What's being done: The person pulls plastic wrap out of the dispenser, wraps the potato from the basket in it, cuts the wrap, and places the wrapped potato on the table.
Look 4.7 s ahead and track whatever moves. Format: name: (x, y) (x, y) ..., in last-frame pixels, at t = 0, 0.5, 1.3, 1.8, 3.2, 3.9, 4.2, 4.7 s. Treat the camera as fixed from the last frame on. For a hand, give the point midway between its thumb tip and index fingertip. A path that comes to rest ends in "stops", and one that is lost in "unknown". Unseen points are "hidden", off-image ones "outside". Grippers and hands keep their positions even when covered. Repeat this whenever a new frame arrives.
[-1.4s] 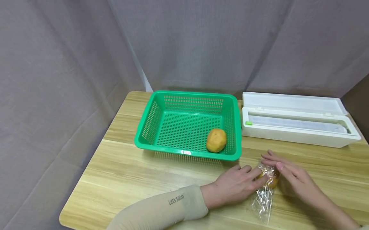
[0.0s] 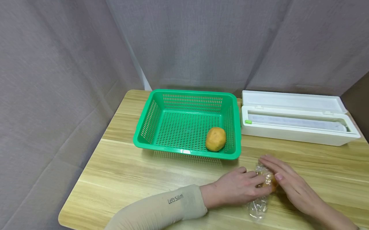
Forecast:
plastic-wrapped potato: (268, 180) (265, 180) (277, 177) (276, 180) (263, 173) stops
left hand: (272, 187) (271, 189) (271, 181) (268, 174) stops
right hand: (273, 166) (268, 168) (288, 164) (292, 171) (285, 157) unknown

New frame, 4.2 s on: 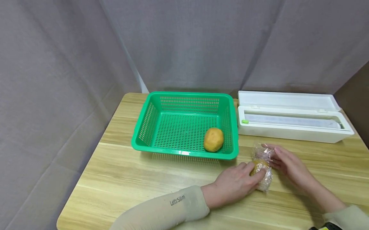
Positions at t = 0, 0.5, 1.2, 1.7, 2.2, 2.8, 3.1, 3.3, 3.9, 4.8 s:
plastic-wrapped potato: (261, 172) (261, 172) (262, 173) (262, 174) (262, 173) (262, 172) (260, 173) (256, 172) (247, 174) (235, 177)
left hand: (266, 175) (266, 173) (263, 173) (262, 171) (260, 173) (258, 171) (257, 172) (253, 172) (245, 171) (231, 175)

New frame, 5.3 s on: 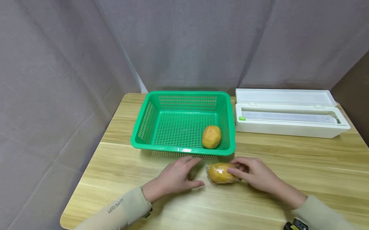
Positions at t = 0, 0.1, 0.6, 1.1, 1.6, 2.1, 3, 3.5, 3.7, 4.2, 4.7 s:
plastic-wrapped potato: (222, 172) (220, 173) (213, 173) (201, 173) (199, 173) (199, 178) stops
left hand: (209, 171) (204, 170) (191, 170) (187, 170) (187, 172) (191, 172) (242, 135) (262, 125) (265, 122) stops
right hand: (234, 168) (231, 169) (227, 168) (217, 169) (218, 166) (228, 167) (281, 138) (295, 123) (301, 124) (307, 122) (309, 124)

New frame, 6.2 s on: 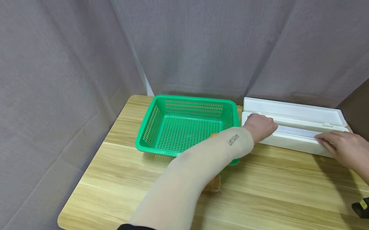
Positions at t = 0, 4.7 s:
clear plastic wrap sheet: (296, 132) (302, 167)
left hand: (272, 130) (270, 197)
right hand: (324, 138) (343, 204)

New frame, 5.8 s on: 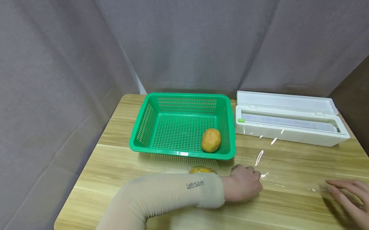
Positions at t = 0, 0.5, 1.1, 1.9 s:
left hand: (257, 188) (257, 183) (261, 170) (227, 125)
right hand: (335, 181) (315, 180) stops

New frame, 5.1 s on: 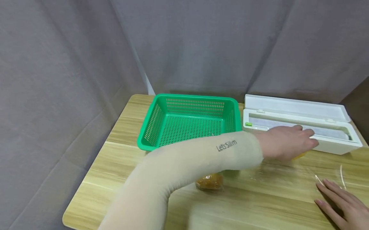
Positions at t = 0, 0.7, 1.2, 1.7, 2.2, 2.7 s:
yellow potato: (298, 155) (278, 152) (281, 155) (285, 157) (289, 160) (289, 160)
left hand: (308, 150) (313, 166) (312, 166) (308, 164) (284, 177) (265, 178)
right hand: (323, 187) (323, 187) (322, 187) (322, 187) (323, 185) (323, 179)

